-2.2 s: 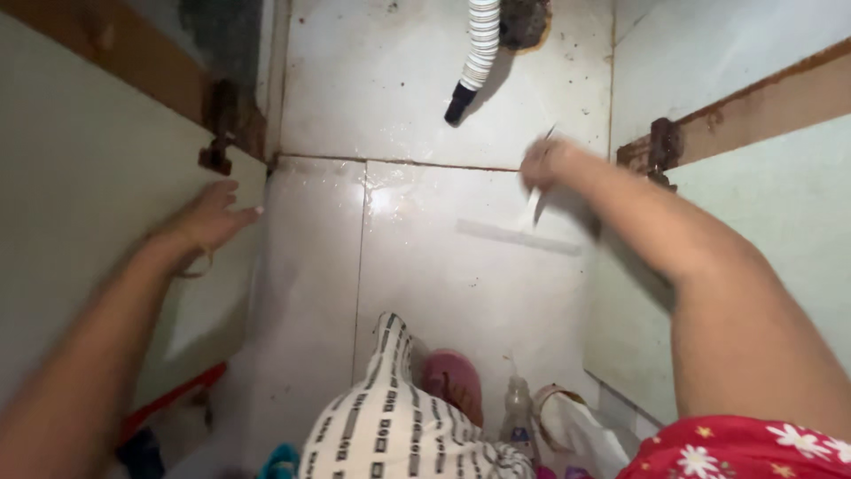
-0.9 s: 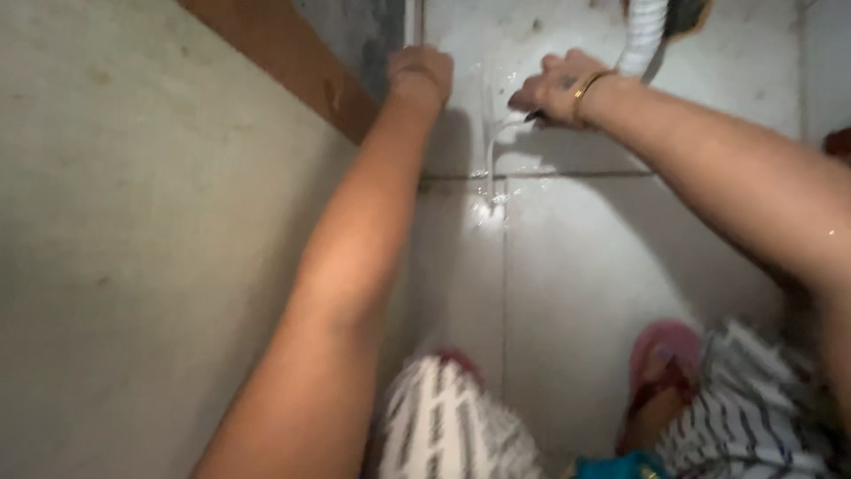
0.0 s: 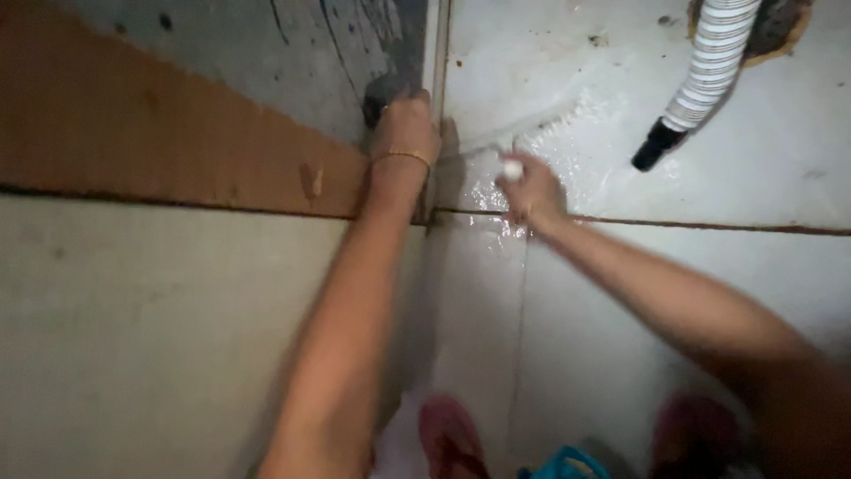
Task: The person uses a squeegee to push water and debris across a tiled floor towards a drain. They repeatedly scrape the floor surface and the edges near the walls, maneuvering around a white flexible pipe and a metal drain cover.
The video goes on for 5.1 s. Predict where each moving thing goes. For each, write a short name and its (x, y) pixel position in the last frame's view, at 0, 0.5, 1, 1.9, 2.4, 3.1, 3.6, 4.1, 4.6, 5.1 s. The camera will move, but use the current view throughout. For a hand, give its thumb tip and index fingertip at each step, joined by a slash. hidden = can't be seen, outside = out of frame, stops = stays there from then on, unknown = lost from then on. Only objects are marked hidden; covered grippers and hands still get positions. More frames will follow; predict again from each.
white hand squeegee: (507, 146) (486, 190) (471, 176) (497, 158) (525, 86) (509, 41) (514, 36) outside outside outside
left hand: (422, 118)/(423, 106) (414, 98)/(410, 77) (423, 110)/(417, 85) (437, 117)/(424, 90) (440, 116)/(442, 96) (436, 131)/(436, 102) (442, 134)/(440, 102) (443, 108)/(437, 77) (445, 96)/(441, 62) (445, 90)/(441, 58)
right hand: (496, 178)/(499, 153) (466, 203)/(467, 201) (459, 217)/(458, 211) (487, 182)/(483, 177) (505, 118)/(501, 115) (498, 89)/(489, 84) (498, 67)/(507, 46) outside outside (498, 27)/(503, 1)

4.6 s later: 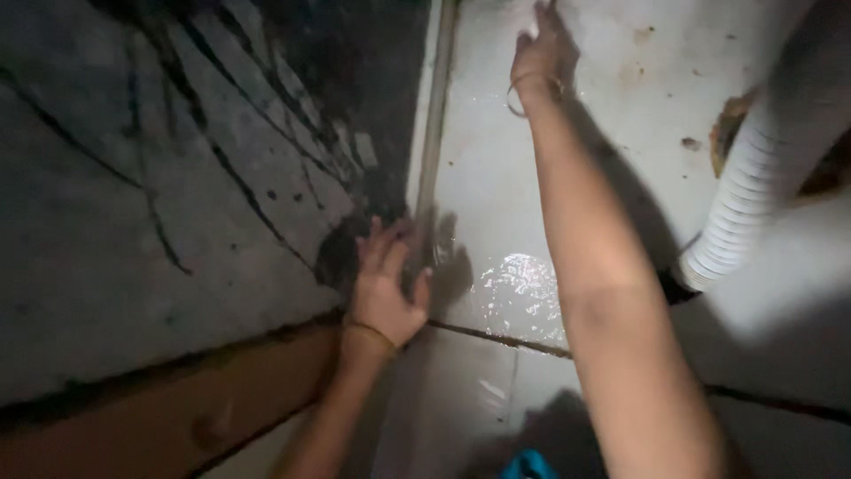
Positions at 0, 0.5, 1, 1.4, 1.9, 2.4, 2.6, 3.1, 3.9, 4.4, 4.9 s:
white hand squeegee: (535, 11) (508, 103) (513, 27) (516, 39) (519, 54) (537, 23) (593, 38) (590, 118) (533, 301) (665, 222) (790, 366)
left hand: (421, 269)/(415, 233) (417, 268)/(413, 233) (419, 270)/(415, 240) (419, 269)/(417, 237) (420, 271)/(417, 238) (420, 266)/(419, 233) (420, 265)/(418, 233) (424, 265)/(424, 234) (436, 268)/(436, 244) (434, 271)/(435, 253) (433, 273)/(435, 251)
right hand: (523, 33)/(539, 0) (490, 162)/(495, 135) (496, 60)/(503, 36) (512, 36)/(514, 31) (507, 77)/(512, 62) (546, 52)/(553, 30) (578, 69)/(589, 46) (577, 160)/(585, 130) (559, 352)/(553, 299) (647, 260)/(670, 217) (759, 475)/(832, 431)

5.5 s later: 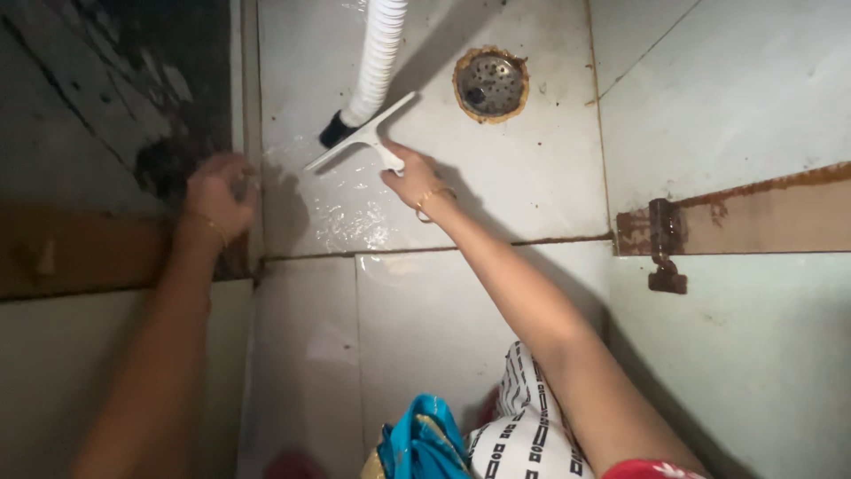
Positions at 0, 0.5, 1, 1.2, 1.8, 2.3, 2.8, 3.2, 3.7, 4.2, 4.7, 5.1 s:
white hand squeegee: (372, 140) (558, 157) (491, 165) (536, 143) (525, 93) (511, 73) (482, 61) (463, 53) hidden hidden hidden (531, 27)
white corrugated pipe with black tip: (375, 67) (397, 16) stops
left hand: (252, 185)/(251, 171) (290, 205)/(287, 169) (377, 168)/(369, 138) (362, 199)/(358, 170) (384, 215)/(383, 189) (400, 217)/(402, 190) (402, 215)/(400, 194) (395, 205)/(398, 185) (414, 203)/(418, 185) (448, 216)/(455, 194) (448, 216)/(449, 196) (448, 195)/(451, 171)
right hand: (392, 182)/(392, 143) (549, 187)/(567, 162) (487, 189)/(502, 184) (516, 179)/(526, 177) (523, 119)/(534, 94) (510, 112)/(519, 82) (441, 16)/(444, 24) (452, 62)/(465, 49) unknown

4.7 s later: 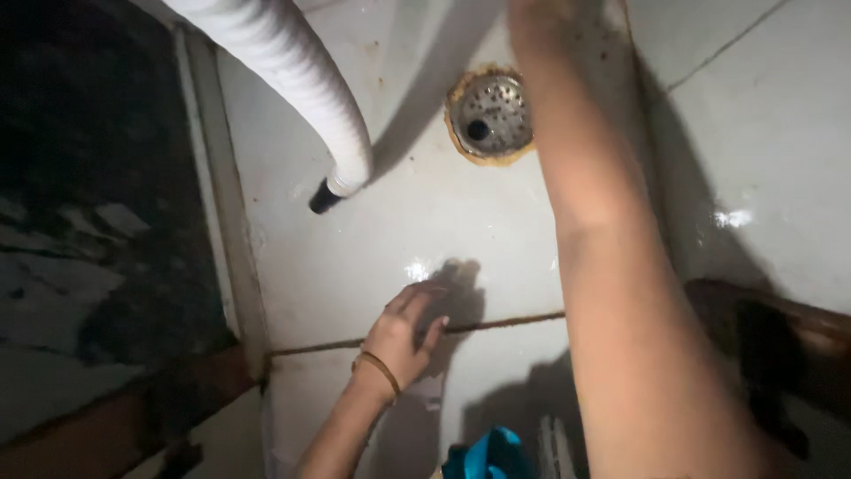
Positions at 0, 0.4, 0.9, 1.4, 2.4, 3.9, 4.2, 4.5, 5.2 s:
white hand squeegee: hidden (526, 25) (545, 1) (520, 67) (498, 112) (555, 125) (558, 122) (492, 34) (536, 18)
left hand: (441, 323)/(440, 294) (431, 309)/(431, 279) (426, 327)/(424, 296) (420, 341)/(419, 311) (428, 365)/(429, 333) (427, 350)/(425, 316) (435, 347)/(434, 314) (442, 340)/(442, 310) (428, 289)/(439, 217)
right hand: outside/(521, 13) (546, 44)/(552, 39) (562, 37)/outside (548, 111)/(552, 75) (524, 165)/(515, 122) (552, 189)/(578, 129) (548, 184)/(562, 140) (503, 94)/(512, 44) (528, 64)/(533, 19)

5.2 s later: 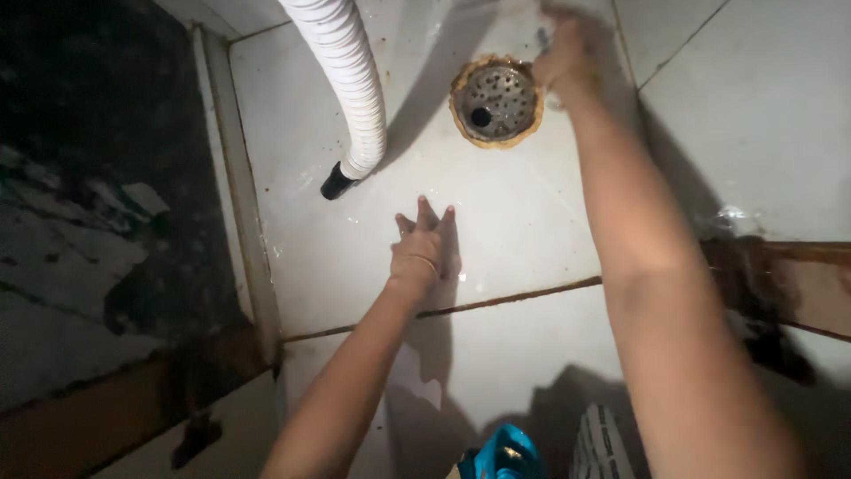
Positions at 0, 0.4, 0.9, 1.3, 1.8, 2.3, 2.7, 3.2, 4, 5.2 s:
white hand squeegee: (537, 19) (467, 10) (395, 1) outside outside outside outside outside (506, 26) (516, 15)
left hand: (444, 279)/(451, 208) (441, 265)/(456, 205) (440, 276)/(447, 223) (437, 264)/(456, 214) (449, 271)/(455, 212) (436, 268)/(457, 214) (438, 257)/(455, 209) (436, 248)/(455, 210) (427, 247)/(455, 204) (445, 250)/(451, 199)
right hand: (531, 62)/(534, 20) (535, 9)/outside (392, 42)/(403, 11) unknown

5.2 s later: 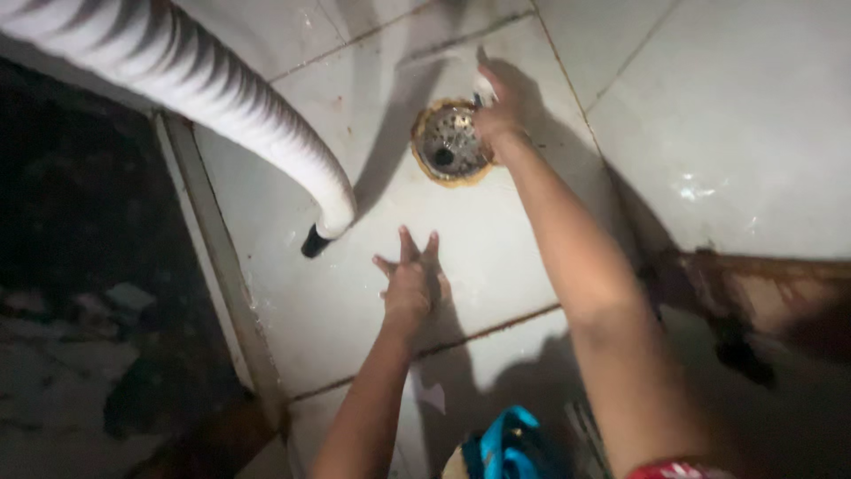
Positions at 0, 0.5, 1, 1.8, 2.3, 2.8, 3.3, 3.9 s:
white hand squeegee: (472, 56) (457, 140) (306, 368) (292, 325) (304, 314) (391, 289) (305, 308) (310, 401)
left hand: (439, 287)/(437, 236) (374, 336)/(398, 291) (268, 416)/(267, 398) (263, 396)/(265, 390) (265, 417)/(264, 405) (262, 412)/(265, 398) stops
right hand: (486, 129)/(479, 75) (484, 191)/(482, 162) (334, 377)/(320, 346) (306, 342)/(308, 311) (306, 352)/(323, 313) (434, 299)/(418, 272) (356, 306)/(332, 282) (352, 407)/(321, 389)

